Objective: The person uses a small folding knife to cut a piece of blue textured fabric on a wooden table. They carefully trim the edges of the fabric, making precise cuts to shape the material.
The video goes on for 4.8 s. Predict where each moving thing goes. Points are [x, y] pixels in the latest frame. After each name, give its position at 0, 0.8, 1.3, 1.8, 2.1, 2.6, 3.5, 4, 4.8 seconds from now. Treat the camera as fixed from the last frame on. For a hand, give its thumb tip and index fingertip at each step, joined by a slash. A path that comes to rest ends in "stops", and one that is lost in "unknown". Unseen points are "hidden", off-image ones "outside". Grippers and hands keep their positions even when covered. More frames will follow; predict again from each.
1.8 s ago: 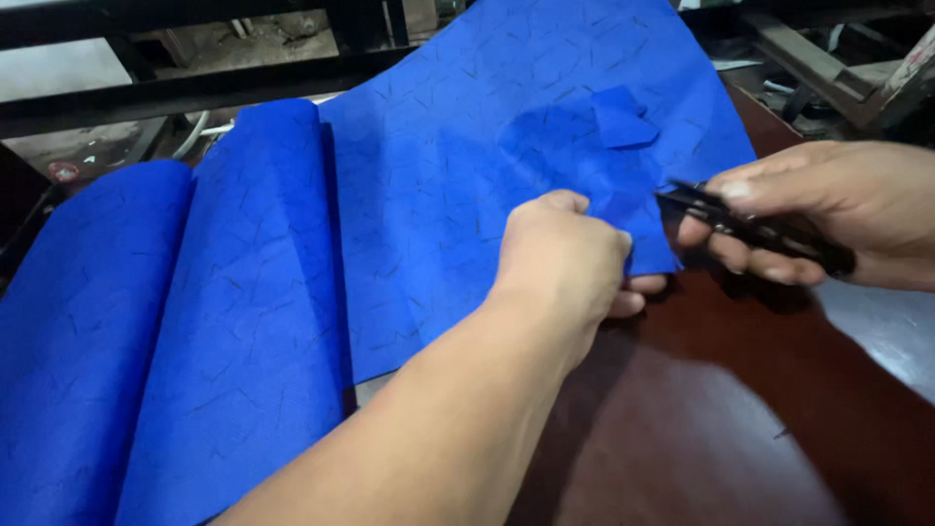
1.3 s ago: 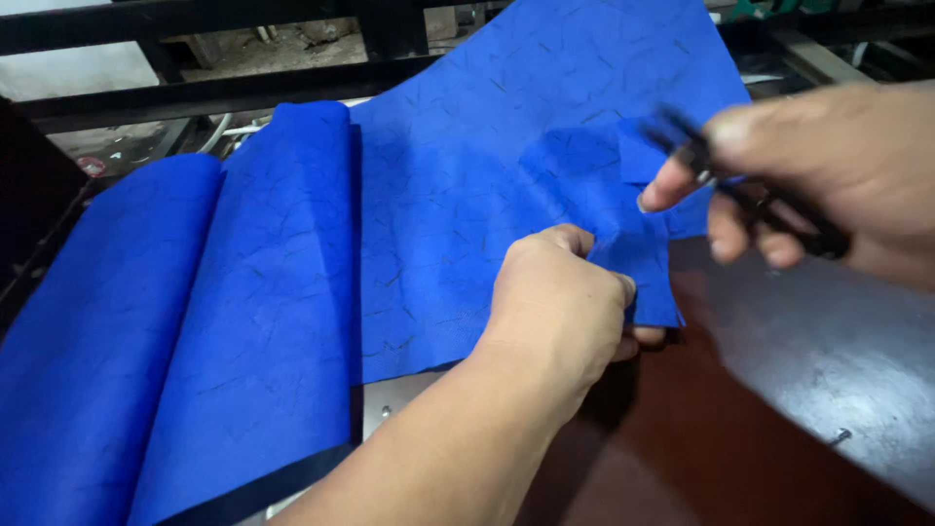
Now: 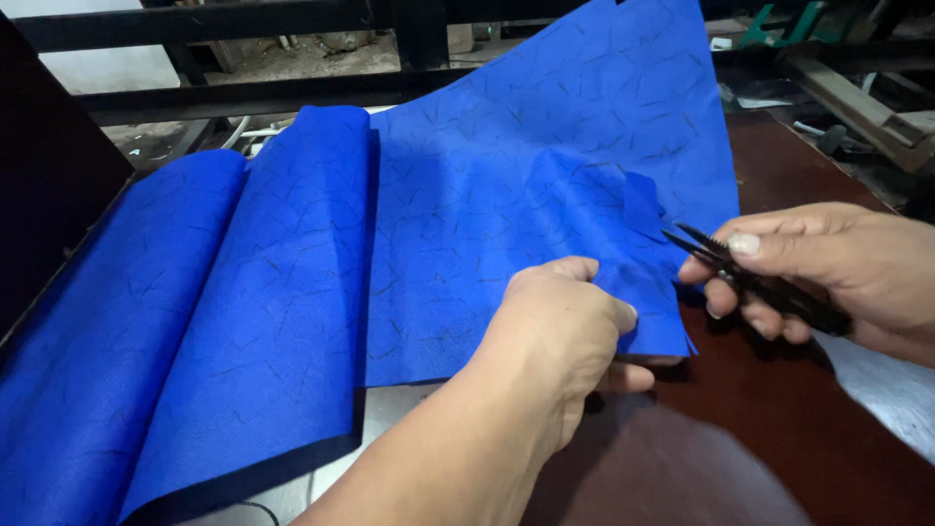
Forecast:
black thread snips: [760, 283] [796, 288] [779, 287] [773, 284] [779, 290] [770, 291] [757, 287] [755, 287] [768, 286]
left hand: [625, 320]/[606, 262] [635, 296]/[596, 243] [634, 302]/[618, 246] [642, 307]/[616, 246] [644, 308]/[618, 249] [650, 312]/[650, 294] [647, 318]/[619, 273] [646, 319]/[651, 298] [647, 322]/[656, 309]
right hand: [729, 241]/[686, 281] [741, 262]/[730, 318] [725, 256]/[720, 316] [718, 253]/[717, 310] [726, 259]/[723, 319] [723, 261]/[726, 320] [728, 262]/[730, 319] [728, 266]/[736, 321] [725, 259]/[718, 319]

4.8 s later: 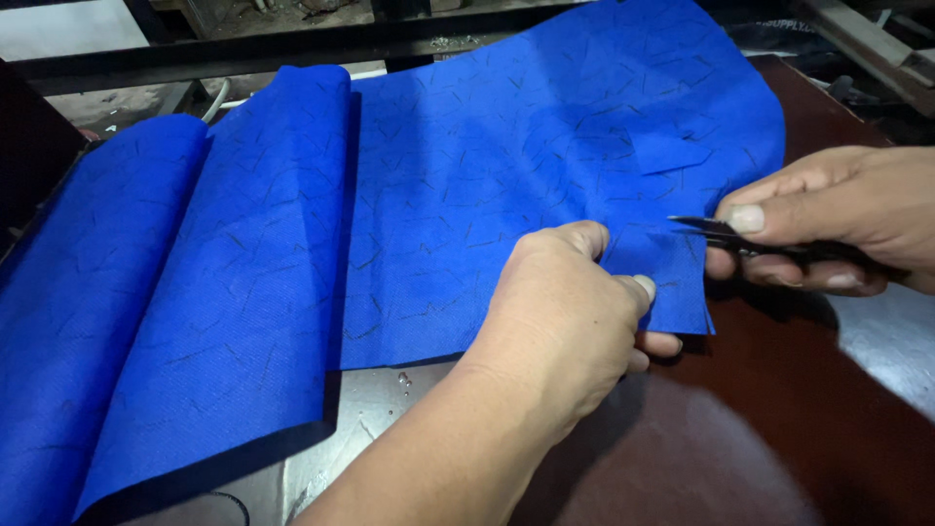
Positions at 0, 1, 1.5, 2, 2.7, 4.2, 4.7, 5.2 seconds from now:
black thread snips: [771, 244] [745, 246] [740, 245] [730, 241] [723, 237] [708, 243] [767, 252] [745, 198]
small blue fabric square: hidden hidden hidden hidden hidden hidden [682, 294] [656, 260]
left hand: [641, 286]/[652, 272] [641, 288]/[627, 239] [646, 256]/[662, 277] [649, 261]/[659, 282] [660, 261]/[654, 261] [666, 262]/[658, 261] [658, 268]/[653, 255] [640, 264]/[662, 251]
right hand: [727, 217]/[717, 281] [713, 223]/[720, 286] [712, 221]/[716, 283] [694, 221]/[764, 276] [687, 218]/[756, 274] [681, 233]/[752, 265] [715, 225]/[762, 283] [696, 199]/[678, 222]

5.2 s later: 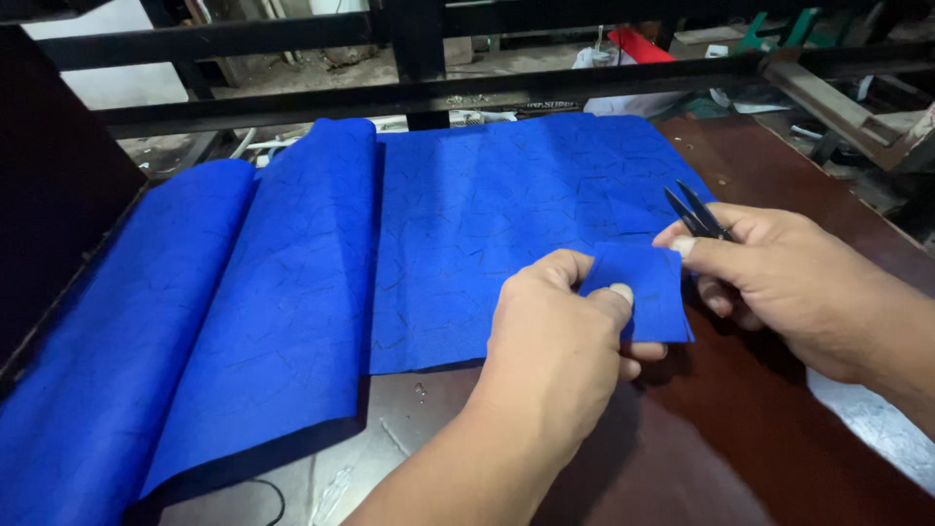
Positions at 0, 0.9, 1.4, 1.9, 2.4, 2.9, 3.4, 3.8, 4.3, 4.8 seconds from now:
black thread snips: [713, 241] [719, 258] [748, 256] [722, 253] [722, 256] [747, 240] [751, 236] [763, 247] [742, 254] [720, 291]
small blue fabric square: [638, 294] [629, 239] [631, 242] [630, 237] [634, 242] [646, 245] [655, 245] [669, 229] [652, 230] [613, 212]
left hand: [622, 295]/[640, 285] [621, 245]/[616, 236] [613, 250]/[606, 223] [620, 233]/[608, 245] [627, 251]/[615, 250] [631, 271]/[615, 232] [625, 257]/[629, 238] [659, 247]/[636, 265] [648, 252]/[611, 269] [601, 226]/[579, 246]
right hand: [672, 242]/[658, 261] [681, 271]/[677, 264] [740, 228]/[695, 228] [720, 233]/[685, 232] [679, 268]/[676, 234] [697, 262]/[704, 220] [706, 245]/[705, 228] [706, 235]/[730, 219] [682, 252]/[705, 238] [709, 250]/[658, 255]

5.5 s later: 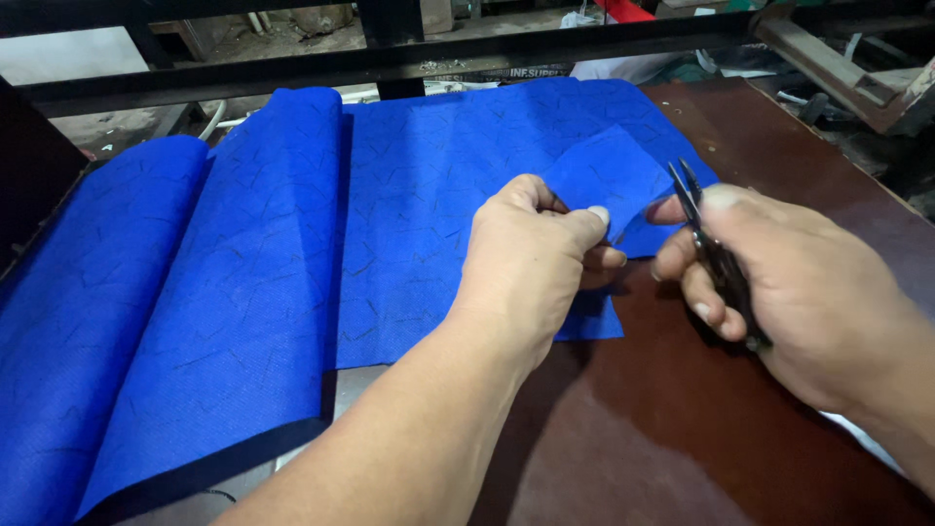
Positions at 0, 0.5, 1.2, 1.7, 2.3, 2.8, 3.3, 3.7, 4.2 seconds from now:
black thread snips: [716, 256] [707, 226] [685, 255] stops
small blue fabric square: [609, 181] [623, 221] [609, 200] [607, 199] [608, 201] stops
left hand: [599, 218]/[570, 219] [633, 210]/[617, 217] [616, 197]/[591, 208] [613, 196]/[585, 212] [603, 203]/[603, 209] [605, 198]/[601, 207] [609, 200]/[607, 211] stops
right hand: [711, 196]/[658, 215] [662, 244]/[659, 194] [675, 216]/[668, 274] [674, 215]/[669, 284] [674, 216]/[671, 277] [673, 218]/[669, 269] [674, 214]/[671, 276] stops

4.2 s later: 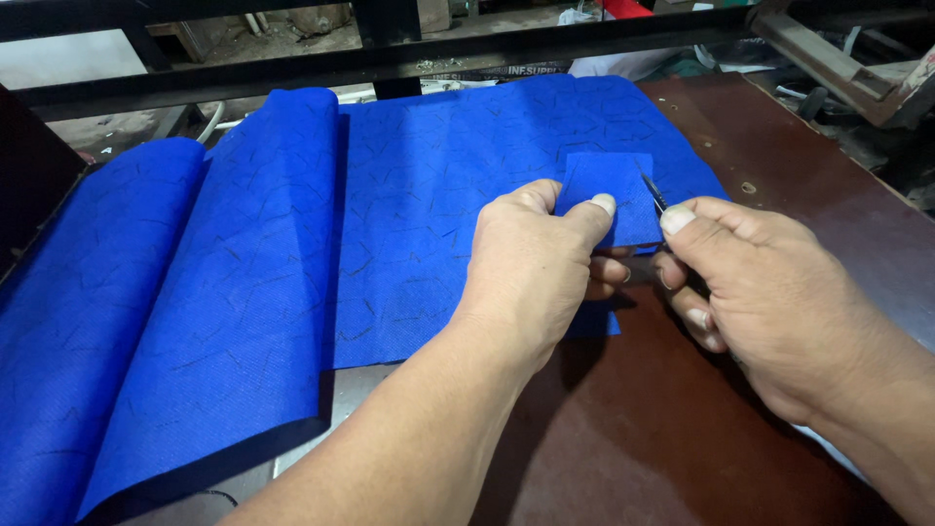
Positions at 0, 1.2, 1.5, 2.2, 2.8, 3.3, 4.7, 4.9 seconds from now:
black thread snips: [681, 251] [683, 246] [684, 247] [697, 271] [688, 259] [694, 260] [693, 254] [697, 261]
small blue fabric square: [611, 199] [615, 199] [616, 197] [627, 203] [618, 203] [624, 204] [634, 213] [633, 213]
left hand: [612, 200]/[609, 213] [598, 202]/[609, 220] [601, 199]/[601, 225] [609, 207]/[600, 237] [606, 203]/[597, 233] [611, 209]/[598, 235] [623, 221]/[609, 249] [622, 218]/[607, 246]
right hand: [669, 210]/[672, 275] [672, 209]/[674, 273] [671, 210]/[675, 276] [676, 211]/[668, 264] [674, 211]/[666, 268] [681, 210]/[667, 259] [678, 212]/[678, 255] [679, 207]/[682, 254]

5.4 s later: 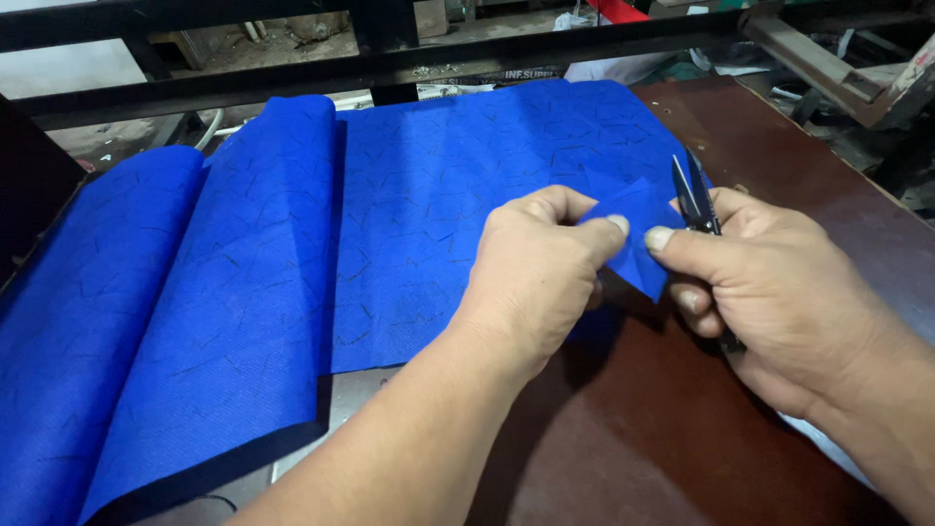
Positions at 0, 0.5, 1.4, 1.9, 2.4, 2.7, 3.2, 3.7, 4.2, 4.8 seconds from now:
black thread snips: [704, 241] [705, 258] [703, 274] stops
small blue fabric square: [631, 234] [611, 209] [608, 215] [609, 220] [611, 221] [612, 221] [613, 222] [613, 223] [615, 227] [619, 231]
left hand: [620, 221]/[603, 237] [602, 192]/[582, 220] [597, 200]/[577, 222] [599, 204]/[582, 224] [602, 201]/[589, 223] [603, 202]/[587, 226] [604, 203]/[588, 227] [606, 204]/[584, 229] [613, 208]/[586, 233] [618, 215]/[592, 235]
right hand: [649, 239]/[668, 236] [704, 199]/[659, 273] [682, 212]/[663, 269] [677, 213]/[674, 284] [678, 218]/[676, 288] [676, 211]/[674, 289] [676, 218]/[679, 278] [677, 218]/[680, 283] [675, 219]/[678, 271] [673, 220]/[676, 268]

